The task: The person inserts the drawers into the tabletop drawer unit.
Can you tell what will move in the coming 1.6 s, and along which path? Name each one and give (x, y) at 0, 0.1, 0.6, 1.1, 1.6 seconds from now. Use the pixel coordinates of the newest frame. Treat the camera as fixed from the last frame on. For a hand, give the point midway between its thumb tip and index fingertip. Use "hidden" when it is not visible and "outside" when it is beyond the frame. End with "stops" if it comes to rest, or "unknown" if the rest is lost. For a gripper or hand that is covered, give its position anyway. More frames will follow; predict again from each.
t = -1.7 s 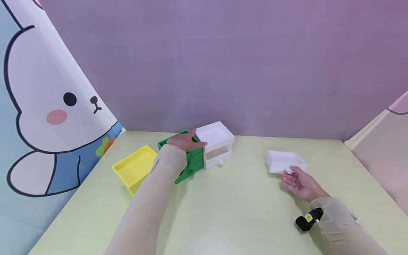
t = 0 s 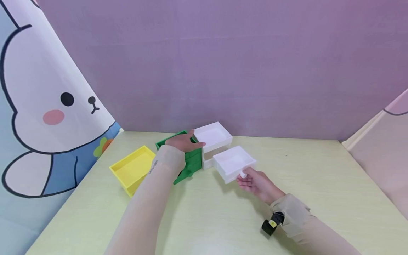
small white drawer with knob: (235, 163) (234, 162) (228, 161) (226, 158) (225, 159)
right hand: (240, 174) (239, 174) (234, 173) (231, 171) (231, 171)

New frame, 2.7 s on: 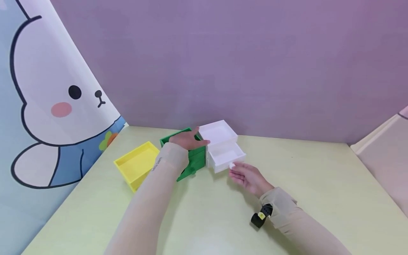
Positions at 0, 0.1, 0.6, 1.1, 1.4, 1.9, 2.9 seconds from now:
right hand: (231, 167) (231, 166) (231, 165) (229, 161) (228, 161) (226, 158) (225, 157)

